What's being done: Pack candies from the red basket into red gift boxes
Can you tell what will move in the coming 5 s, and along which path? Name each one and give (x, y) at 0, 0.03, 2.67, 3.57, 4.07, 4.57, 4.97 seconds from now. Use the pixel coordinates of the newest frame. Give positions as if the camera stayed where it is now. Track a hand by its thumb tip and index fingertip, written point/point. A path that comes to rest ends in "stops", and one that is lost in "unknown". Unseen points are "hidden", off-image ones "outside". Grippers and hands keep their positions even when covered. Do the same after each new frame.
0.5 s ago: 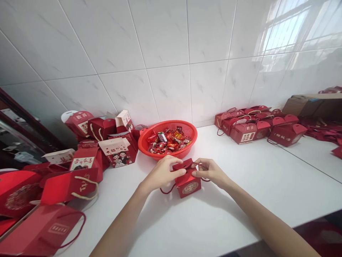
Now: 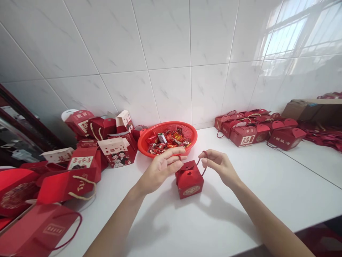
red gift box with dark red cord handles: (189, 181) (192, 181) (272, 143) stops
red gift box with gold rope handles: (67, 186) (67, 186) (67, 186) (66, 187) (172, 182) (191, 182) (189, 184)
left hand: (183, 163)/(187, 151) (183, 164)/(188, 151) (191, 194)/(199, 185) (67, 183)/(65, 177) (157, 173)/(165, 177) (183, 190)/(183, 202) (179, 188)/(192, 172)

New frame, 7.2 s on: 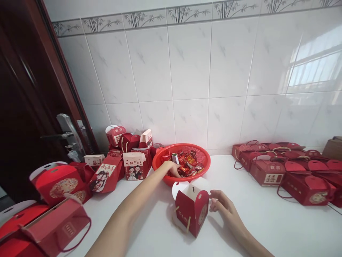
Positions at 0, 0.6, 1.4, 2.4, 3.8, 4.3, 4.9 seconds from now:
left hand: (182, 181)/(183, 169) (182, 176)/(183, 169) (184, 156)/(184, 151) (178, 159)/(185, 153) (179, 158)/(184, 149) (180, 156)/(182, 146) (181, 155)/(181, 143)
right hand: (213, 196)/(209, 195) (209, 200)/(207, 199) (210, 199)/(209, 199) (211, 201)/(209, 199) (187, 154)/(188, 151) (190, 157)/(189, 151) (186, 156)/(187, 154)

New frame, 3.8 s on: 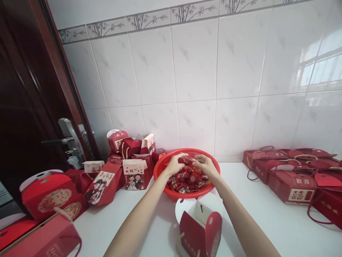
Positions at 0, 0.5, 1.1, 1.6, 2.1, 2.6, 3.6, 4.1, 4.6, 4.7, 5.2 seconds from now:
handful of wrapped candies: (191, 161) (195, 163) (193, 164) (193, 164) (195, 158) (194, 160) (199, 163) stops
left hand: (183, 166)/(189, 155) (185, 163)/(187, 152) (186, 162)/(186, 149) (188, 165)/(190, 151) (188, 159)/(190, 154) (187, 163)/(189, 150) (186, 178)/(186, 172) (190, 157)/(180, 164) unknown
right hand: (193, 162)/(194, 158) (196, 165)/(195, 159) (192, 164)/(193, 161) (193, 163)/(193, 162) (198, 157)/(197, 156) (192, 160)/(197, 157) (196, 164)/(199, 161) stops

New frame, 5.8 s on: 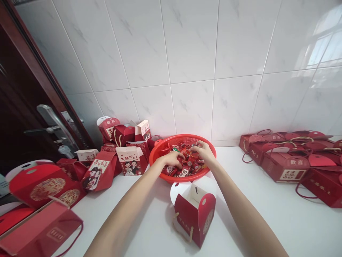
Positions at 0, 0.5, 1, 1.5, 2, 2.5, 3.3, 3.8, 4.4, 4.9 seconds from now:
left hand: (181, 168)/(186, 160) (188, 154)/(190, 147) (185, 162)/(187, 164) (187, 153)/(187, 156) (186, 144)/(186, 147) (184, 147)/(189, 147) (188, 161)/(190, 160) (185, 170)/(184, 165) (182, 171)/(186, 167) (187, 157)/(191, 150)
right hand: (192, 148)/(194, 147) (192, 148)/(193, 147) (192, 148)/(194, 146) (194, 144)/(195, 145) (193, 143)/(194, 144) (193, 143)/(194, 143) (197, 141)/(198, 141) (197, 142)/(199, 141) (197, 142)/(198, 141) (196, 144)/(197, 142)

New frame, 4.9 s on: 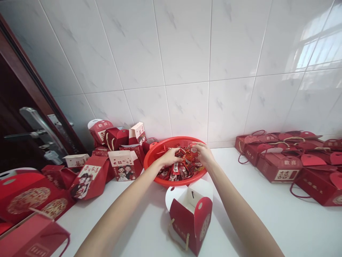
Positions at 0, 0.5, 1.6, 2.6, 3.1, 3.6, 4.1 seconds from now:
left hand: (184, 160)/(187, 153) (184, 175)/(189, 162) (186, 155)/(185, 145) (188, 151)/(185, 155) (174, 165)/(174, 164) (174, 181)/(175, 175) (184, 160)/(184, 152)

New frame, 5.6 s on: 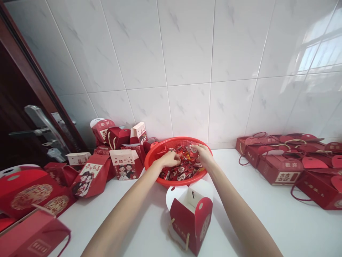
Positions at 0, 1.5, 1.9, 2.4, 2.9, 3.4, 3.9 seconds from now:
left hand: (177, 163)/(181, 165) (175, 167)/(181, 162) (174, 170)/(178, 166) (172, 176)/(177, 168) (179, 149)/(178, 144) (175, 149)/(181, 145) (165, 152)/(168, 147)
right hand: (191, 145)/(193, 148) (190, 145)/(192, 147) (190, 146)/(191, 147) (189, 146)/(191, 148) (188, 145)/(190, 146) (195, 140)/(196, 143) (198, 141)/(199, 142)

